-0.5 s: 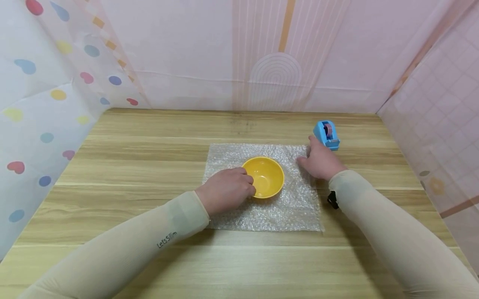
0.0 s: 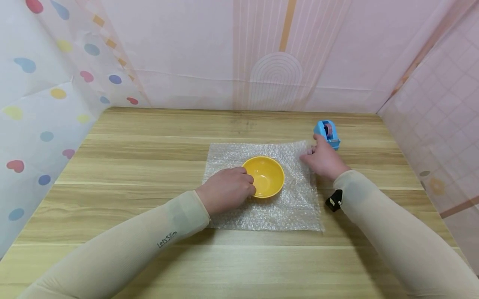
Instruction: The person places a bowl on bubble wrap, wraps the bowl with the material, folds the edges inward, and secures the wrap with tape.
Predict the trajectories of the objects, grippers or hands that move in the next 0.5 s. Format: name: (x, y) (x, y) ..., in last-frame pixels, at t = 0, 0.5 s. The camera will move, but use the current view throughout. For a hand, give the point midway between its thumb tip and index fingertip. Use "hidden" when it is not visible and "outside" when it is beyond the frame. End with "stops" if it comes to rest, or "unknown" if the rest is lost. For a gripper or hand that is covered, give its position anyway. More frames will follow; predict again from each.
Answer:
right hand: (296, 144) (288, 156)

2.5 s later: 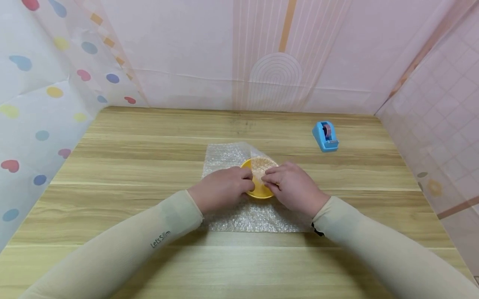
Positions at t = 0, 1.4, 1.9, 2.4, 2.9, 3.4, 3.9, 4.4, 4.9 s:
left hand: (237, 193) (239, 194) (243, 194) (248, 191) (248, 193) stops
right hand: (252, 183) (264, 174) (269, 175) (268, 178) (273, 171) (285, 189) (286, 183) (283, 175) (280, 175)

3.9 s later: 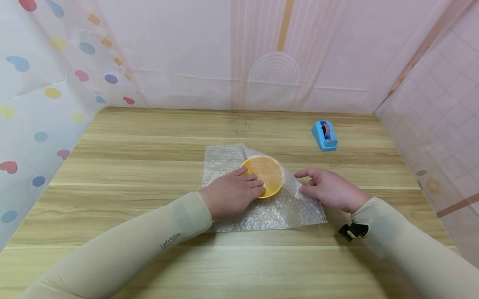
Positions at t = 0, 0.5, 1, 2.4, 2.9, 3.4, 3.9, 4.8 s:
right hand: (285, 183) (282, 175) (279, 175) (279, 175) (271, 172) stops

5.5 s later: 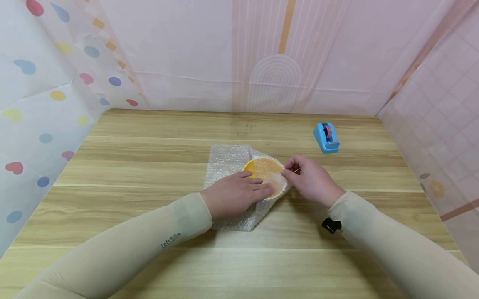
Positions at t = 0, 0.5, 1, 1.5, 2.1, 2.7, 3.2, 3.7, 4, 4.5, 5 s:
clear bubble wrap sheet: (257, 202) (256, 202) (255, 202) (255, 202) (255, 203) (253, 202) (237, 191) stops
left hand: (253, 193) (254, 193) (254, 193) (253, 193) (253, 194) (252, 192) (211, 148) (212, 156) (213, 157) (214, 149) (216, 141)
right hand: (272, 171) (275, 156) (263, 165) (261, 171) (256, 167) (264, 186) (265, 187) unknown

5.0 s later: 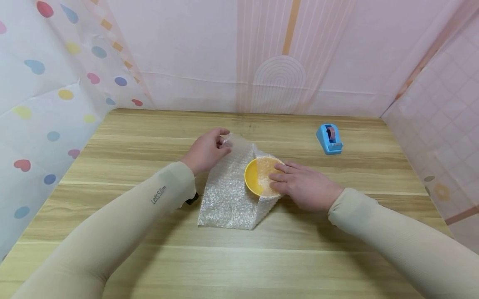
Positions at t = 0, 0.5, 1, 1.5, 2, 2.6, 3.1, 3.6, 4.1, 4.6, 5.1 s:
clear bubble wrap sheet: (240, 189) (241, 190) (244, 195) (248, 196) (250, 199) (250, 199) (248, 196) (246, 196) (246, 195) (245, 192) (243, 188)
left hand: (220, 141) (227, 150) (241, 162) (249, 174) (252, 181) (253, 185) (246, 173) (244, 172) (246, 171) (241, 164) (221, 165)
right hand: (267, 187) (267, 187) (267, 186) (266, 187) (268, 186) (264, 182) (265, 186) (260, 185) (258, 187) (258, 186) (257, 182)

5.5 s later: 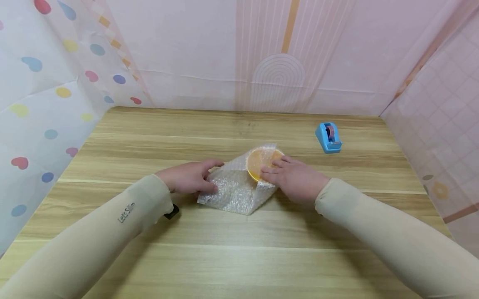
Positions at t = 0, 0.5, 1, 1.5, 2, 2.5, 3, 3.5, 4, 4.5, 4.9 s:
clear bubble wrap sheet: (244, 183) (245, 181) (247, 179) (255, 178) (259, 176) (260, 175) (262, 176) (264, 175) (266, 174) stops
left hand: (212, 176) (214, 174) (218, 166) (233, 161) (240, 156) (240, 173) (241, 177) (246, 179) (247, 180) stops
right hand: (258, 177) (258, 176) (257, 177) (257, 178) (257, 179) (259, 180) (260, 182) (261, 179) (269, 171) stops

